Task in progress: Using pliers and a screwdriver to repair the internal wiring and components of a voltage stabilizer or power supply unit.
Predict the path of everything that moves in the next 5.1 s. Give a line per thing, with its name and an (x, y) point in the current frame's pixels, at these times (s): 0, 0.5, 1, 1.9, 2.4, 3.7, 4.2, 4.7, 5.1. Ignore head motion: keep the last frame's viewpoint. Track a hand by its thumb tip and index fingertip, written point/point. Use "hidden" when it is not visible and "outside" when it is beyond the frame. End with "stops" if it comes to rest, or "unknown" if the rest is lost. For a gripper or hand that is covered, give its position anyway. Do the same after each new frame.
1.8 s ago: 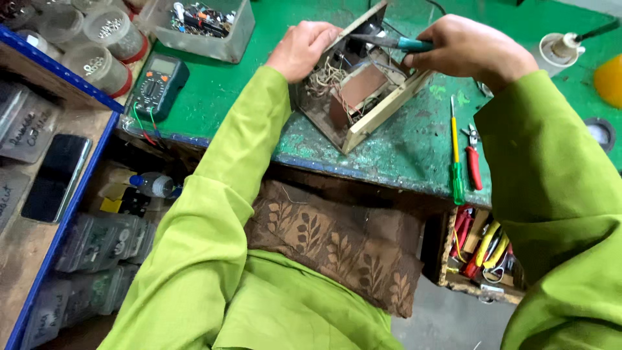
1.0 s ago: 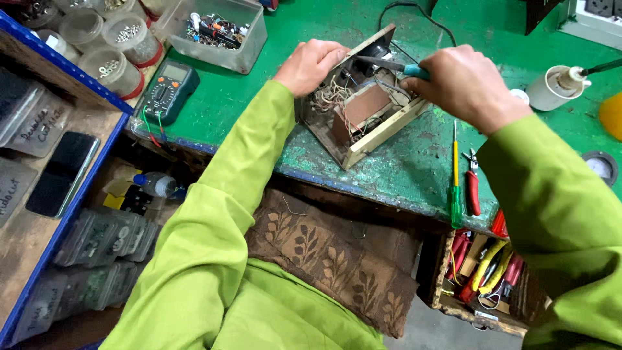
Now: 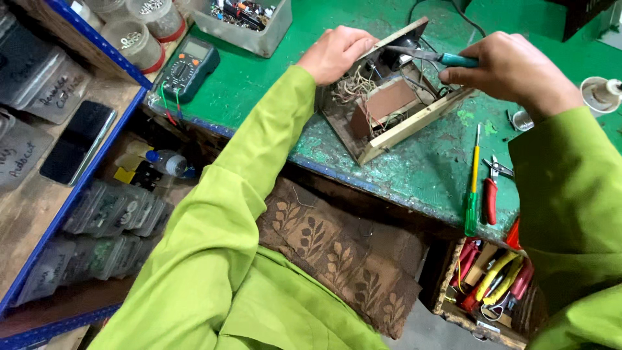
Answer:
teal-handled long-nose pliers: (440, 58) (438, 60) (442, 55) (443, 51) (442, 55) (438, 79) (430, 65) (434, 55) (432, 55)
left hand: (375, 40)/(374, 52) (369, 41)/(376, 49) (372, 43)/(376, 49) (369, 45)/(375, 48) (368, 43)/(377, 47) (362, 35)/(367, 39) (358, 67)/(366, 50) stops
right hand: (440, 77)/(479, 86) (439, 81)/(464, 87) (440, 75)/(473, 82) (434, 69)/(455, 81) (435, 71)/(448, 84) (434, 96)/(471, 103) (426, 81)/(462, 91) (430, 73)/(452, 84) (431, 72)/(437, 86)

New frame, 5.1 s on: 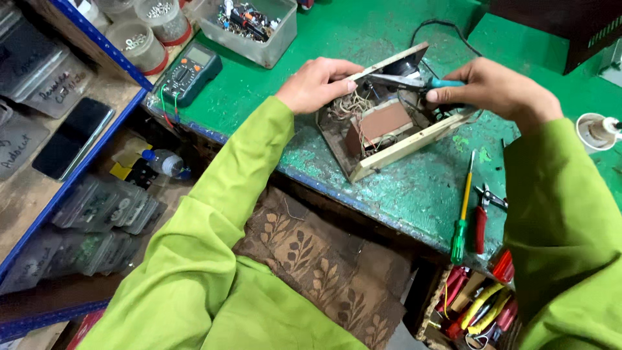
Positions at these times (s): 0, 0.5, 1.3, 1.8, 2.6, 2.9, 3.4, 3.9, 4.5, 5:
teal-handled long-nose pliers: (428, 84) (429, 85) (427, 87) (427, 74) (470, 132) (536, 243) (551, 226) (565, 233) stops
green-handled screwdriver with yellow shaft: (465, 210) (465, 210) (465, 210) (465, 210) (465, 210) (465, 210) (465, 210) (470, 174) (386, 248) (351, 290)
left hand: (355, 86)/(364, 71) (354, 88)/(364, 73) (352, 88)/(362, 73) (353, 87)/(362, 73) (352, 86)/(364, 74) (352, 84)/(364, 73) (356, 85)/(367, 71) (356, 82)/(366, 70) (371, 201)/(381, 185) (335, 192)/(334, 190)
right hand: (427, 99)/(433, 113) (428, 98)/(425, 111) (423, 99)/(426, 111) (423, 92)/(447, 96) (458, 160)/(483, 159) (522, 253)/(528, 276) (534, 237)/(553, 243) (465, 191)/(477, 188) (395, 250)/(394, 226) (335, 274)/(344, 246)

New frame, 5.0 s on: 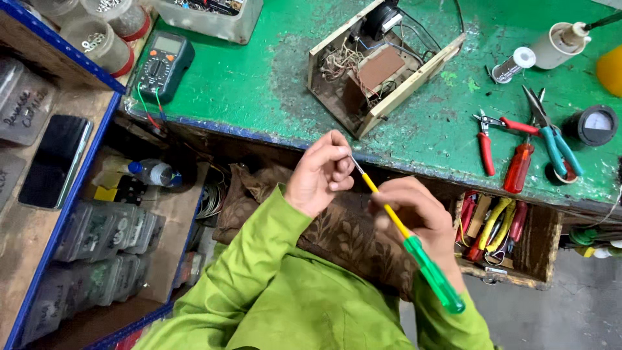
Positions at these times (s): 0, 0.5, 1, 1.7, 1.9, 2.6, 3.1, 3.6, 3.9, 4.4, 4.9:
open voltage stabilizer chassis: (382, 66) (382, 66) (382, 66) (378, 66) (378, 66) (385, 65) (386, 63) (393, 62) (394, 65) (395, 67) (391, 71)
green-handled screwdriver with yellow shaft: (401, 228) outside outside (430, 67) (418, 53) outside outside (412, 91) (420, 92) (418, 91) (469, 70)
left hand: (349, 149)/(347, 148) (336, 144)/(333, 151) (333, 159)/(340, 155) (346, 39)/(345, 7) (346, 32)/(349, 18) (344, 36)/(351, 19) (343, 37)/(350, 20) (343, 46)/(353, 27) stops
right hand: (373, 224)/(376, 196) outside unknown

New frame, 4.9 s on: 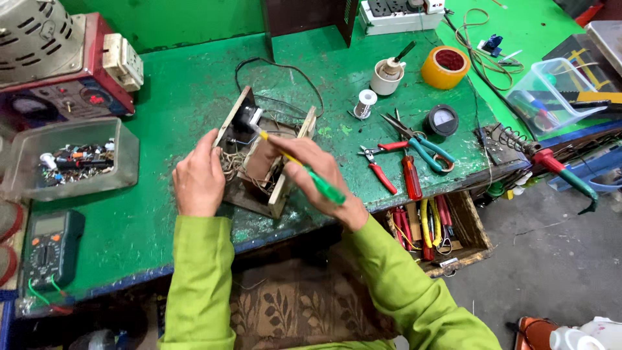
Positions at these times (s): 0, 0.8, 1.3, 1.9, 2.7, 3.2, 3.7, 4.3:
teal-handled long-nose pliers: (418, 141) (418, 141) (418, 141) (418, 141) (418, 141) (418, 141) (410, 137) (401, 131)
green-handled screwdriver with yellow shaft: (294, 161) (312, 164) (310, 114) (271, 105) (281, 111) (285, 102) (357, 77) (361, 129)
left hand: (214, 152)/(216, 132) (217, 143)/(214, 134) (220, 134)/(223, 125) (222, 124)/(219, 123) (219, 129)/(230, 117) stops
right hand: (287, 164)/(271, 134) (325, 169)/(301, 153) (288, 124)/(281, 124) (259, 104)/(269, 108) (259, 112)/(275, 110) (263, 102)/(281, 102) (343, 77)/(351, 79) (390, 133)/(413, 127)

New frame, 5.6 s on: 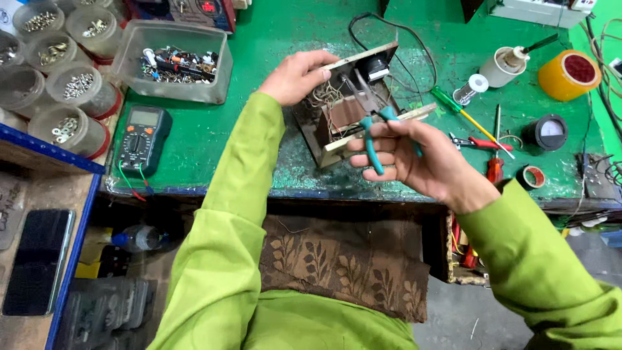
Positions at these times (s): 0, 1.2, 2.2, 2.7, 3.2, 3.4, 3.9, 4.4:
teal-handled long-nose pliers: (375, 117) (362, 100) (364, 101) (367, 99) (365, 103) (368, 101) (405, 124) (376, 119)
right hand: (389, 125)/(368, 135) (368, 108)/(369, 120) (378, 106)/(366, 115) (381, 108)/(363, 115) (365, 110)/(368, 126) (370, 116)/(377, 137) (409, 134)/(411, 149) (386, 122)/(373, 143)

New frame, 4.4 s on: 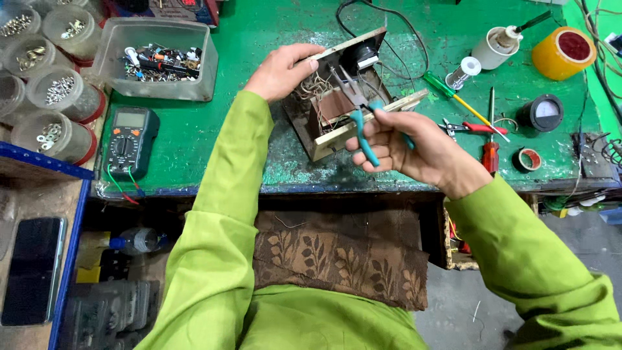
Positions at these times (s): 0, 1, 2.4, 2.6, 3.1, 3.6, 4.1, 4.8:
teal-handled long-nose pliers: (364, 110) (354, 90) (432, 145) (399, 116) (364, 89) stops
left hand: (315, 63)/(323, 50) (315, 62)/(323, 52) (337, 69)/(335, 47) (338, 65)/(333, 46) (333, 68)/(332, 47) (337, 64)/(332, 46) stops
right hand: (376, 113)/(364, 134) (349, 95)/(355, 112) (443, 152)/(438, 174) (412, 121)/(401, 139) (372, 88)/(368, 108) (368, 91)/(363, 108) (370, 90)/(367, 108) (366, 78)/(371, 105)

